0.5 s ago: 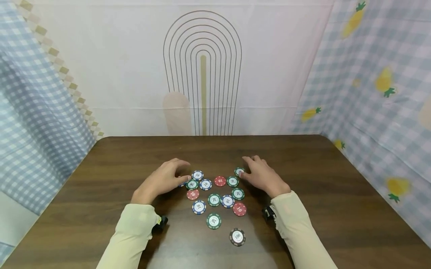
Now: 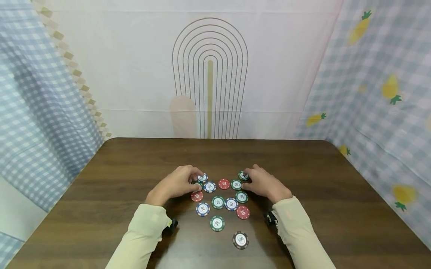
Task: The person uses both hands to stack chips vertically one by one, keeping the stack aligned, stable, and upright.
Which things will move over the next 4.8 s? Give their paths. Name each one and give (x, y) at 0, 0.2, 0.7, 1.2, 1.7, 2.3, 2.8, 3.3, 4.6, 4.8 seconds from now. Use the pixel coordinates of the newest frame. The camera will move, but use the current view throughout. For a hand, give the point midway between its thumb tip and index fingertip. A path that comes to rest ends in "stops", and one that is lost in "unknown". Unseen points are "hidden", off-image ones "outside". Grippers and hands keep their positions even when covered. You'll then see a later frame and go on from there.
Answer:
red poker chip: (224, 184) (224, 184) (224, 184) (224, 184) (224, 184) (224, 184) (223, 185) (224, 184) (215, 189) (215, 190)
left hand: (204, 183) (208, 185) (211, 187) stops
right hand: (243, 181) (244, 182) (243, 181) (241, 181) (225, 182) (223, 183) (225, 187) (225, 185) (219, 189) (222, 192)

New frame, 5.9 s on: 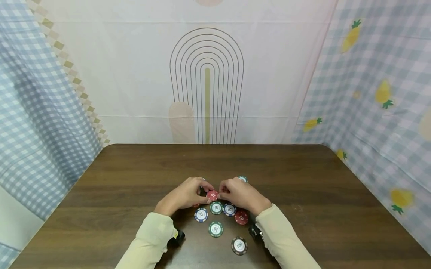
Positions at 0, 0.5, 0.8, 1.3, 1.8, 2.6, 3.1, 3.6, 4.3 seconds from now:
green poker chip: hidden (236, 191) (235, 190) (235, 190) (236, 188) (224, 189) (218, 193) stops
right hand: (221, 195) (236, 184) (238, 189) (238, 194) (239, 193) (225, 189) (218, 194) (218, 196) (221, 196)

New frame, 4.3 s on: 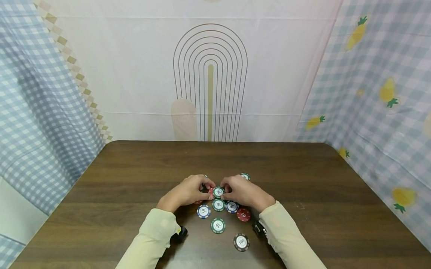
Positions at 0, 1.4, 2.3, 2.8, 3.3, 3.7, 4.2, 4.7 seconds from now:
green poker chip: (242, 200) (242, 200) (242, 200) (242, 199) (241, 199) (241, 195) (237, 189) (228, 191)
right hand: (222, 193) (228, 186) (243, 196) (243, 199) (243, 199) (244, 197) (239, 190) (228, 192)

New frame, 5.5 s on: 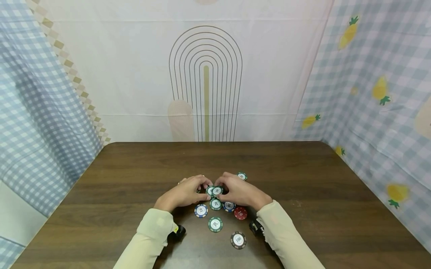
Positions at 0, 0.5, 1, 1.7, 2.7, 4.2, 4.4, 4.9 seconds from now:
green poker chip: (217, 191) (213, 191) (213, 191) (212, 190) (212, 190) (210, 189) stops
green poker chip: (215, 204) (215, 204) (215, 204) (215, 204) (216, 204) (222, 188) (220, 185) (215, 187)
right hand: (218, 191) (216, 189) (219, 191) (220, 192) (221, 203) (223, 189) (220, 186) (215, 188)

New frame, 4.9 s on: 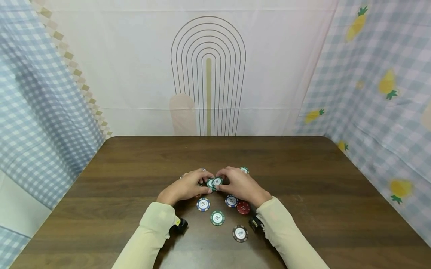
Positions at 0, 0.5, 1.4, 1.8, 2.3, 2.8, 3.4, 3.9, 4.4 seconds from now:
right hand: (217, 182) (218, 185) (219, 184) (225, 179) (242, 169) (244, 172) stops

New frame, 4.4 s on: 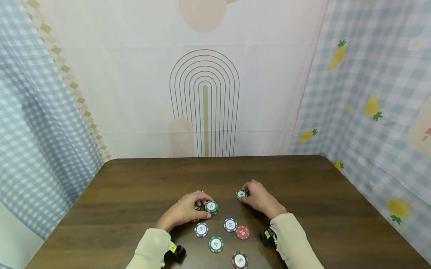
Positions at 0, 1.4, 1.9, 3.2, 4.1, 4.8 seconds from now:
green poker chip: (241, 194) (234, 198) (230, 197) (216, 205) (213, 207) (211, 206)
right hand: (243, 195) (236, 200) (232, 199) (218, 206) stops

